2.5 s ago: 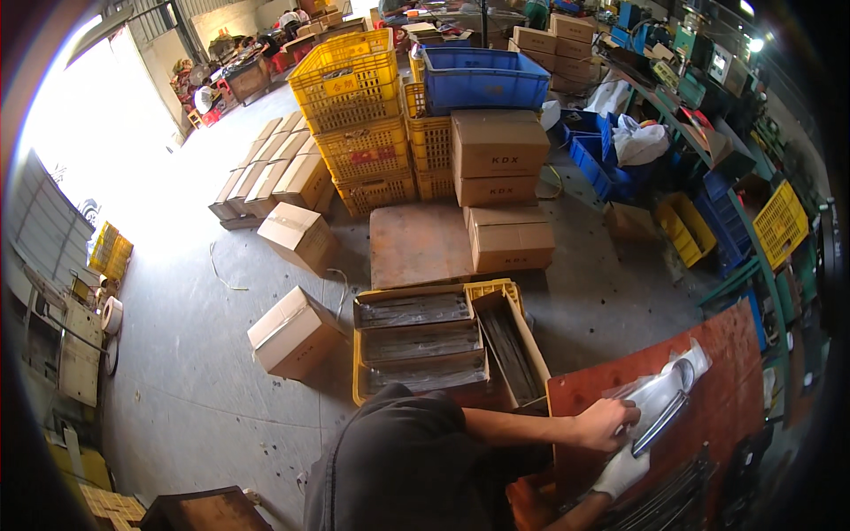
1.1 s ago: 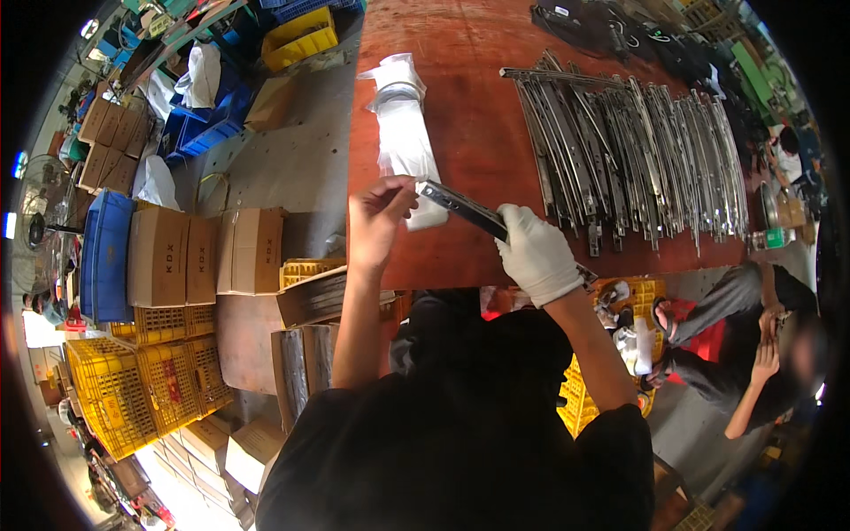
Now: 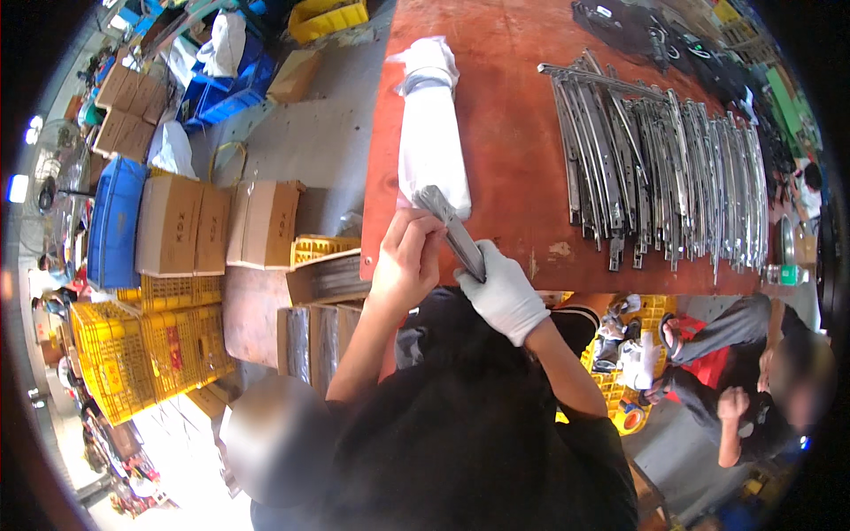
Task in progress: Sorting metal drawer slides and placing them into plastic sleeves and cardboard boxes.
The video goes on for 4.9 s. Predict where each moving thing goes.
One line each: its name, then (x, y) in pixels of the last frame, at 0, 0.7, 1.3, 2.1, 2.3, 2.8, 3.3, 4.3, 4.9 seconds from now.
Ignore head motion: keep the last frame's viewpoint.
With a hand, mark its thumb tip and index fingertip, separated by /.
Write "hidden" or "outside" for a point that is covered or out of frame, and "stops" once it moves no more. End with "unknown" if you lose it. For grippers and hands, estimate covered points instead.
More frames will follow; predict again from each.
bunch of metal drawer slides: (467, 252) (491, 360) (480, 317) (425, 352) (378, 318) (380, 256) (381, 260) hidden hidden
clear plastic sleeve: (428, 186) (335, 293) (478, 320) (417, 349) (374, 317) (380, 256) (381, 260) hidden hidden
bunch of metal drawer slides: hidden hidden hidden hidden hidden hidden hidden (585, 154) (560, 158)
left hand: (435, 230)/(434, 224) (435, 328)/(441, 312) (468, 397)/(469, 364) (395, 335)/(400, 309) (355, 309)/(367, 292) (352, 267)/(356, 262) (360, 273)/(365, 266) (362, 281)/(349, 269) (350, 261)/(349, 261)
right hand: (456, 277)/(469, 270) (455, 368)/(451, 360) (509, 276)/(502, 252) (414, 371)/(403, 343) (407, 363)/(396, 341) (445, 344)/(449, 324) (444, 343)/(450, 322) (575, 149)/(595, 149) (552, 155)/(568, 148)

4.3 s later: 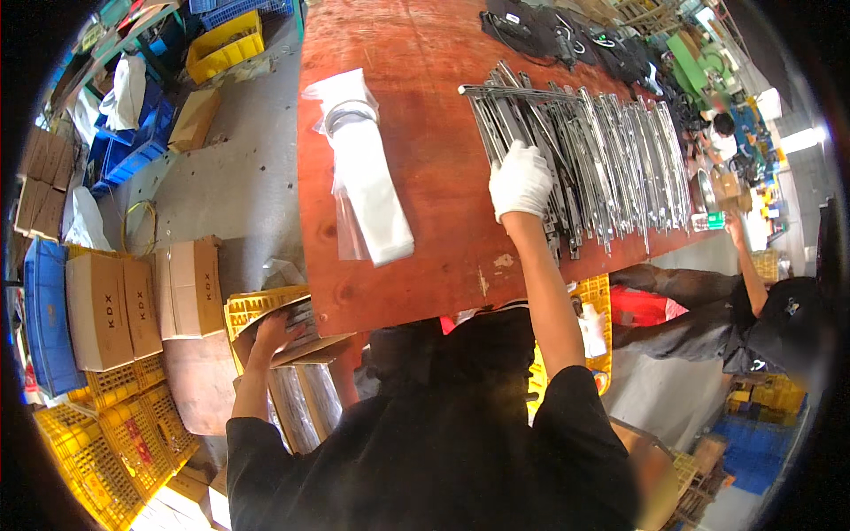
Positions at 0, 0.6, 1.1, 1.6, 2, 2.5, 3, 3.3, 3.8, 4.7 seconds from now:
bunch of metal drawer slides: (507, 166) (483, 173) (453, 182) (447, 216) (448, 218) (503, 237) (460, 208) (444, 201) (407, 212) (416, 209)
clear plastic sleeve: hidden hidden hidden hidden hidden (366, 173) (354, 183) (345, 170) (356, 157) (362, 163)
left hand: (303, 330)/(286, 320) (286, 312)/(285, 313) (273, 307)/(274, 318) (356, 234)/(350, 231) (370, 224)/(361, 224) (374, 230)/(366, 228) (368, 238)/(367, 230) (354, 223)/(356, 225) (362, 215)/(365, 212) (377, 231)/(376, 227)
right hand: (497, 163)/(517, 159) (475, 172)/(490, 163) (455, 183)/(469, 171) (454, 213)/(458, 218) (461, 194)/(463, 196) (505, 222)/(492, 222) (452, 206)/(469, 211) (439, 203)/(455, 204) (376, 221)/(397, 195) (399, 203)/(412, 190)

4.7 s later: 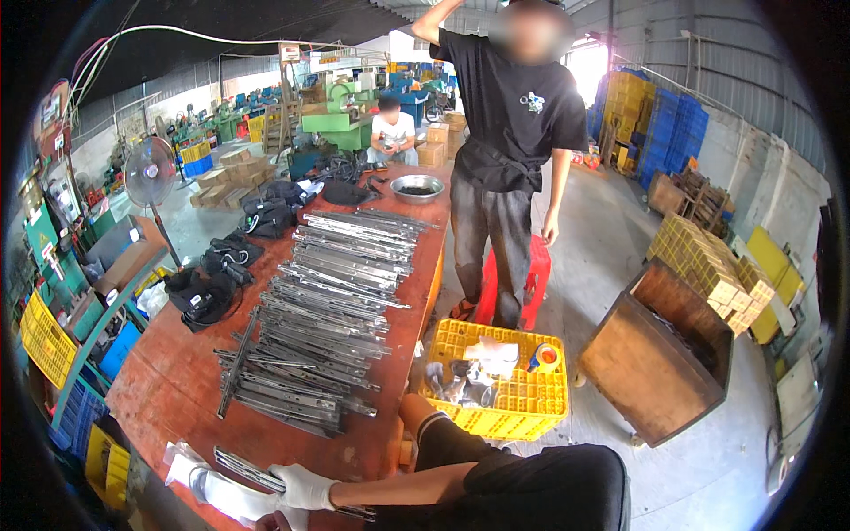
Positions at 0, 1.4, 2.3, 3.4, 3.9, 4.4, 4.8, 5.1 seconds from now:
bunch of metal drawer slides: (283, 487) hidden (348, 512) (361, 518) (385, 529) outside outside outside
clear plastic sleeve: (232, 498) (230, 503) (243, 501) (274, 520) outside outside outside outside
left hand: (284, 520)/(283, 518) (286, 524)/(279, 522) (292, 519)/(287, 517) outside outside (395, 515)/(352, 505) outside outside
right hand: (272, 495)/(269, 480) outside/(340, 529) (328, 513)/(333, 530) outside (402, 492)/(380, 507) outside outside outside

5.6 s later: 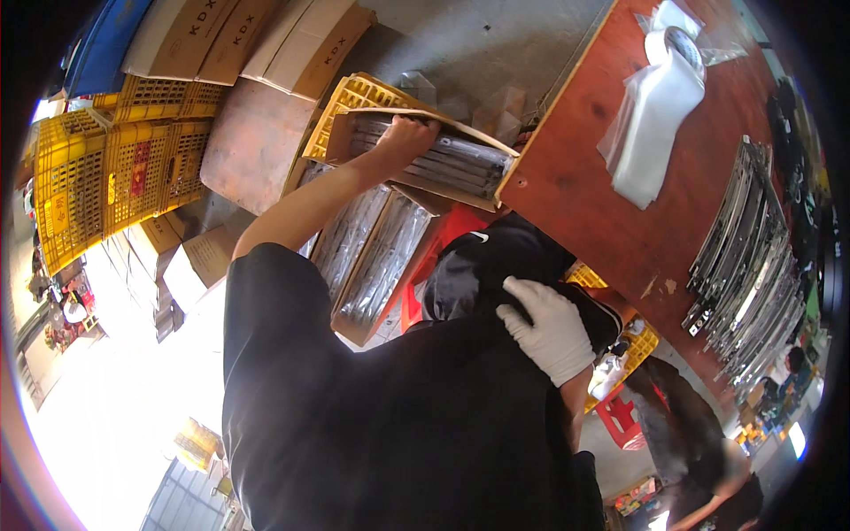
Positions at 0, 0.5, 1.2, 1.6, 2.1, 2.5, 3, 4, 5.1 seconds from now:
bunch of metal drawer slides: hidden hidden (716, 230) (687, 194) (683, 196) (685, 191) (676, 188) (684, 182) (649, 203)
clear plastic sleeve: hidden hidden (677, 131) (677, 131) (675, 124) (667, 105) (678, 110) (679, 108) (696, 123)
left hand: (416, 144)/(425, 130) (395, 151)/(401, 142) (407, 149)/(404, 144) (611, 179)/(625, 168) (618, 174)/(632, 164) (600, 136)/(608, 129) (628, 129)/(629, 126) (629, 150)/(632, 139) (666, 163)/(654, 161)
right hand: (503, 312)/(512, 285) (513, 306)/(524, 280) (712, 233)/(726, 240) (681, 214)/(686, 214) (669, 199)/(695, 202) (677, 194)/(679, 196) (669, 188)/(672, 191) (671, 189)/(675, 189) (636, 236)/(657, 206)

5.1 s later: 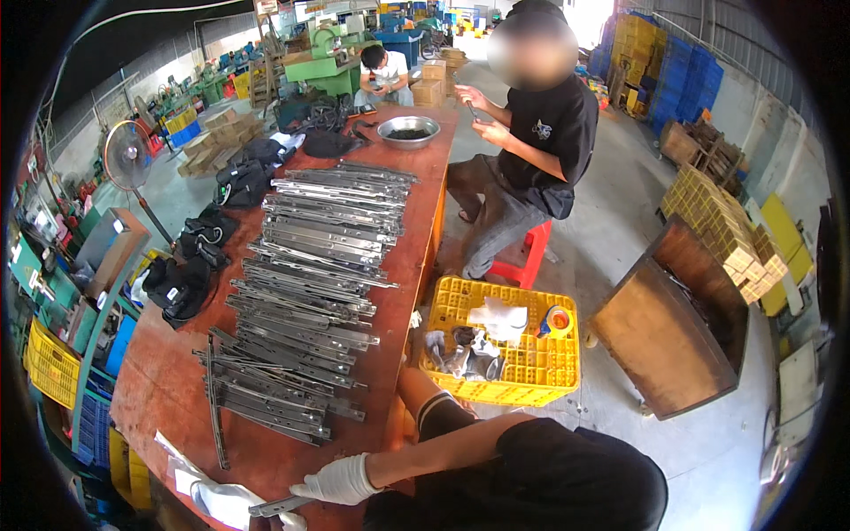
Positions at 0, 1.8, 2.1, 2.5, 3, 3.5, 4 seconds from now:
bunch of metal drawer slides: (299, 502) (339, 517) (338, 527) outside outside (353, 529) outside
clear plastic sleeve: (232, 507) (253, 517) (254, 525) outside outside outside outside
left hand: (269, 503)/(274, 506) outside outside outside outside outside outside/(356, 530)
right hand: (326, 497)/(298, 489) (358, 521)/(323, 513) (362, 529)/(326, 517) outside outside outside/(330, 527) outside

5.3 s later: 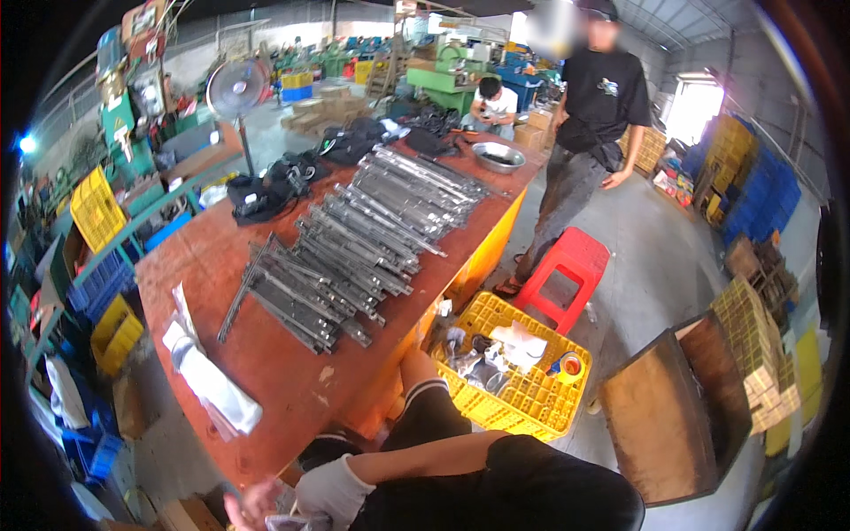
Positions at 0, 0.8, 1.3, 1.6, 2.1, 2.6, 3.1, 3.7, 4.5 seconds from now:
bunch of metal drawer slides: (292, 518) (367, 490) outside (279, 517) (287, 527) (295, 513) (290, 518) hidden hidden
clear plastic sleeve: (282, 515) (367, 490) outside (278, 518) (287, 527) (295, 513) (290, 518) hidden hidden
bunch of metal drawer slides: hidden hidden hidden hidden hidden hidden hidden (293, 316) (303, 359)
left hand: (312, 518)/(237, 492) (376, 495)/(362, 474) outside outside outside/(287, 526) (302, 524)/(302, 524) (300, 519)/(301, 513) (246, 453)/(231, 440) (250, 435)/(246, 431)
right hand: outside/(316, 524) (375, 508)/(343, 494) outside/(246, 520) (313, 503)/(308, 494) (311, 503)/(293, 489) (344, 473)/(336, 461) (314, 447)/(309, 442) (288, 325)/(296, 312) (304, 367)/(320, 361)

